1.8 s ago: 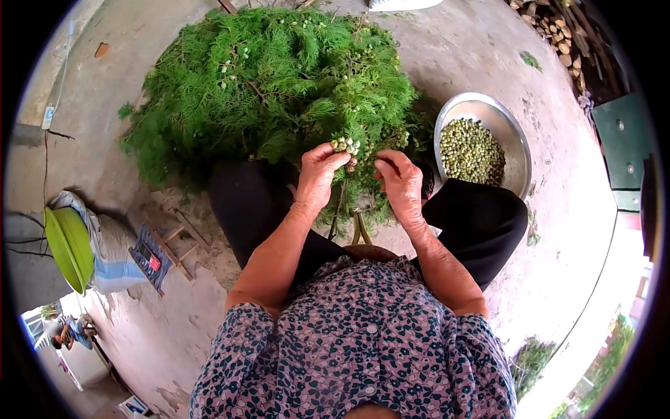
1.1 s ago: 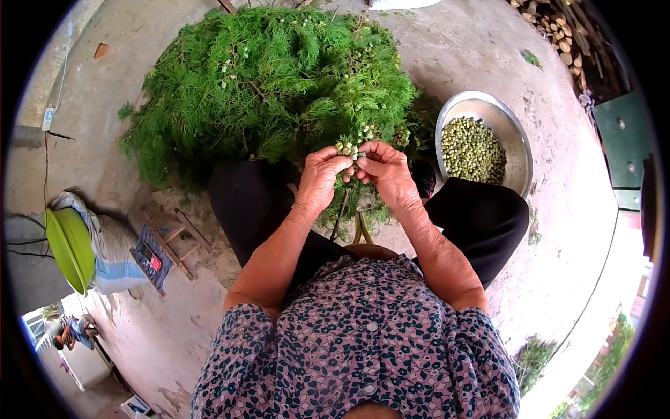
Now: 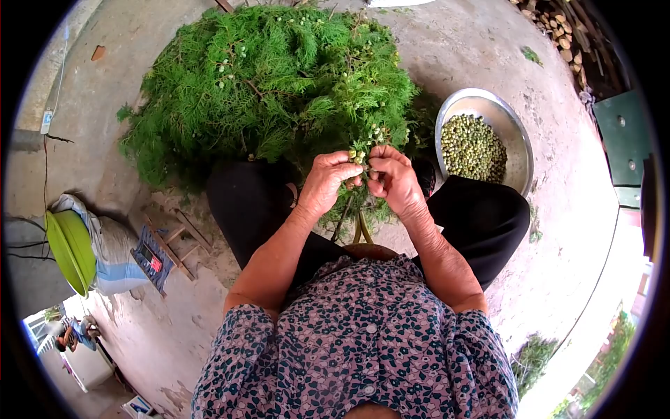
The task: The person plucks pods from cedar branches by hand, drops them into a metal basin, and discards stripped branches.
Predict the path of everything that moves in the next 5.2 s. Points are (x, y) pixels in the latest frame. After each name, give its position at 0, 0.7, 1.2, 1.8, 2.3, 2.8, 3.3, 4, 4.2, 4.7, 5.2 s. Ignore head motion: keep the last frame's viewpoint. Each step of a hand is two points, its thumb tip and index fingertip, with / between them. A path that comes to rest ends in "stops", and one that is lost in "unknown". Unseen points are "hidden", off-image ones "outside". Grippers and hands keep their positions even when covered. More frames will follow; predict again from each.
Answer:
cedar branch with pods: (362, 144) (361, 142) (360, 151) (366, 150) (381, 132) (380, 144) (379, 146) (377, 132) (366, 136) (350, 148) (347, 148)
left hand: (360, 168)/(362, 167) (362, 170)/(363, 172) (350, 158)/(349, 165) (329, 150)/(327, 160) (330, 131)/(326, 109) outside outside (386, 172)/(391, 160) (358, 166)/(353, 154) (357, 167)/(355, 165) (356, 168)/(355, 168)
right hand: (376, 161)/(375, 159) (354, 163)/(366, 152) (448, 131)/(441, 136) (377, 167)/(373, 175) (372, 160)/(381, 171) (380, 172)/(388, 182) (379, 174)/(384, 181) (364, 182)/(377, 190) (356, 187)/(372, 193) (347, 195)/(355, 200) (365, 171)/(368, 162)

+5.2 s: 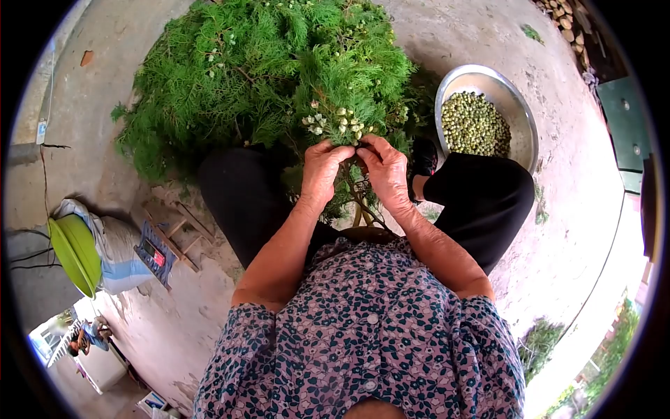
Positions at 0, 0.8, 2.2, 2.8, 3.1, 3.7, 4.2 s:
cedar branch with pods: (339, 128) (346, 129) stops
left hand: (350, 149)/(349, 149) (358, 157)/(354, 156) (353, 151)/(353, 153) (356, 152)/(354, 160) (360, 153)/(354, 163) (359, 152)/(357, 153) (353, 143)/(351, 147)
right hand: (360, 152)/(362, 142) (370, 148)/(366, 153) (364, 149)/(358, 146) (360, 144)/(359, 149) (366, 143)/(366, 147) (382, 140)/(378, 147) (379, 150)/(373, 149)

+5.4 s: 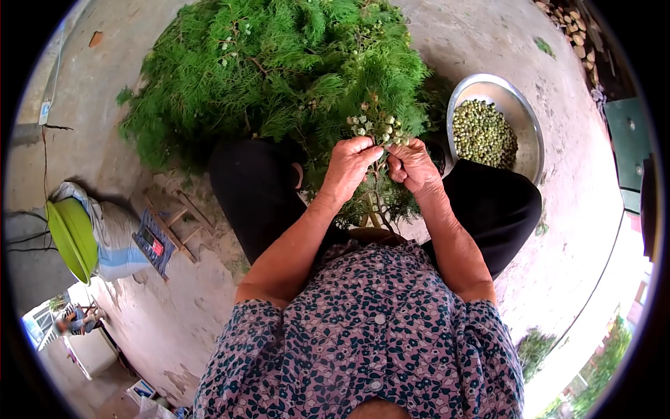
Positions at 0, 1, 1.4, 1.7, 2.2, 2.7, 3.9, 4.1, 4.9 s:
cedar branch with pods: (377, 128) (360, 125) (359, 123) (368, 124) (360, 123) (355, 124) (355, 125) (359, 125) (352, 125)
left hand: (380, 150)/(379, 155) (365, 138)/(364, 137) (366, 136)/(367, 135) (374, 141)/(374, 138) (363, 142)/(360, 134) (355, 132)/(353, 130) (365, 137)/(364, 140) (370, 141)/(371, 145) (360, 137)/(361, 139)
right hand: (387, 143)/(392, 148) (404, 152)/(401, 145) (402, 154)/(397, 148) (387, 161)/(382, 156) (423, 144)/(421, 142) (504, 141)/(494, 133) (415, 129)/(407, 126) (384, 136)/(387, 131) (417, 131)/(407, 128)

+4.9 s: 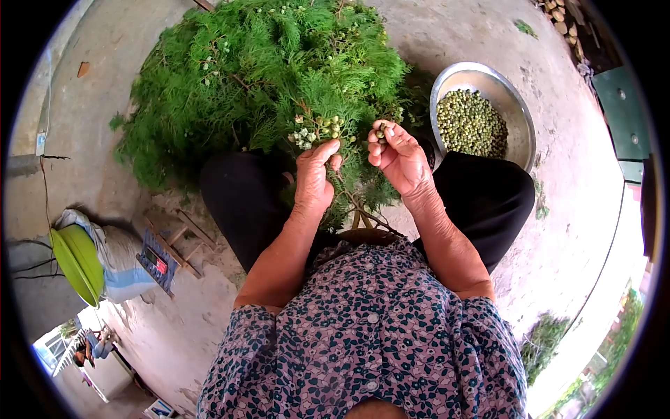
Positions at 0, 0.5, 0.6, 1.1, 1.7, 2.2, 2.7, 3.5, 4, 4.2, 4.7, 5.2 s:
cedar branch with pods: (327, 130) (329, 130) (328, 131) (327, 132) (328, 133) (330, 131) (333, 136) (293, 136) (252, 39) (256, 14) (288, 1) outside
left hand: (336, 141)/(337, 143) (338, 141)/(339, 144) (339, 142)/(340, 143) (346, 144)/(344, 148) (349, 147)/(345, 146) (349, 152)/(347, 154) (347, 147)/(345, 149) (299, 127)/(301, 125) (266, 23)/(261, 22) outside/(270, 0) outside/(305, 0) (319, 7)/(307, 11)
right hand: (391, 128)/(380, 126) (354, 140)/(353, 142) (355, 139)/(353, 142) (372, 132)/(368, 136) (389, 122)/(380, 134) (353, 146)/(353, 134) (413, 125)/(405, 125) (504, 106)/(497, 102) (367, 18)/(356, 18) outside outside outside/(325, 1)

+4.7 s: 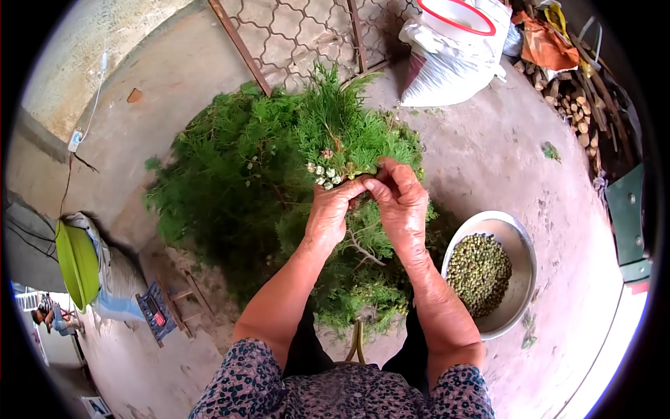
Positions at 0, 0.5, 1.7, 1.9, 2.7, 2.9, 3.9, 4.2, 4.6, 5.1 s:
cedar branch with pods: (345, 173) (356, 178) (294, 233) (279, 234) (276, 236) (278, 236) (281, 236) (281, 240) (284, 241) (289, 293)
left hand: (365, 180)/(361, 174) (372, 197)/(360, 198) (281, 215)/(287, 218) (270, 217)/(276, 219) (276, 220)/(280, 220) (279, 221)/(284, 222) (287, 222)/(289, 222) (286, 226)/(288, 226) (286, 226)/(289, 224) (288, 286)/(298, 282)
right hand: (369, 186)/(378, 167) (375, 187)/(380, 191) unknown

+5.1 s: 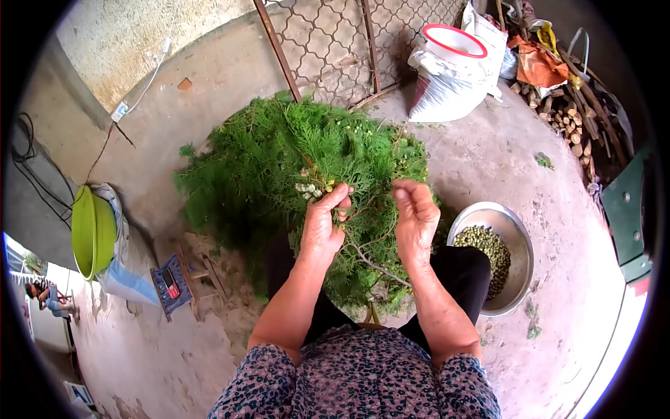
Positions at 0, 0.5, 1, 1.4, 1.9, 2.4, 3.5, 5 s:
cedar branch with pods: (340, 194) (346, 210) (347, 220) (357, 214) (376, 222) (372, 224) (367, 224) (357, 226)
left hand: (342, 184)/(347, 188) (350, 202)/(347, 203) (361, 232)/(358, 221) (370, 232)/(369, 228) (390, 244)/(385, 242) (384, 247)/(380, 247) (384, 242)/(379, 238) (366, 222)/(368, 223)
right hand: (400, 191)/(399, 185) (407, 195)/(400, 191) (375, 221)/(378, 215) (381, 238)/(386, 220) (393, 240)/(400, 234) (386, 244)/(396, 241) (391, 241)/(389, 238) (404, 238)/(405, 232)

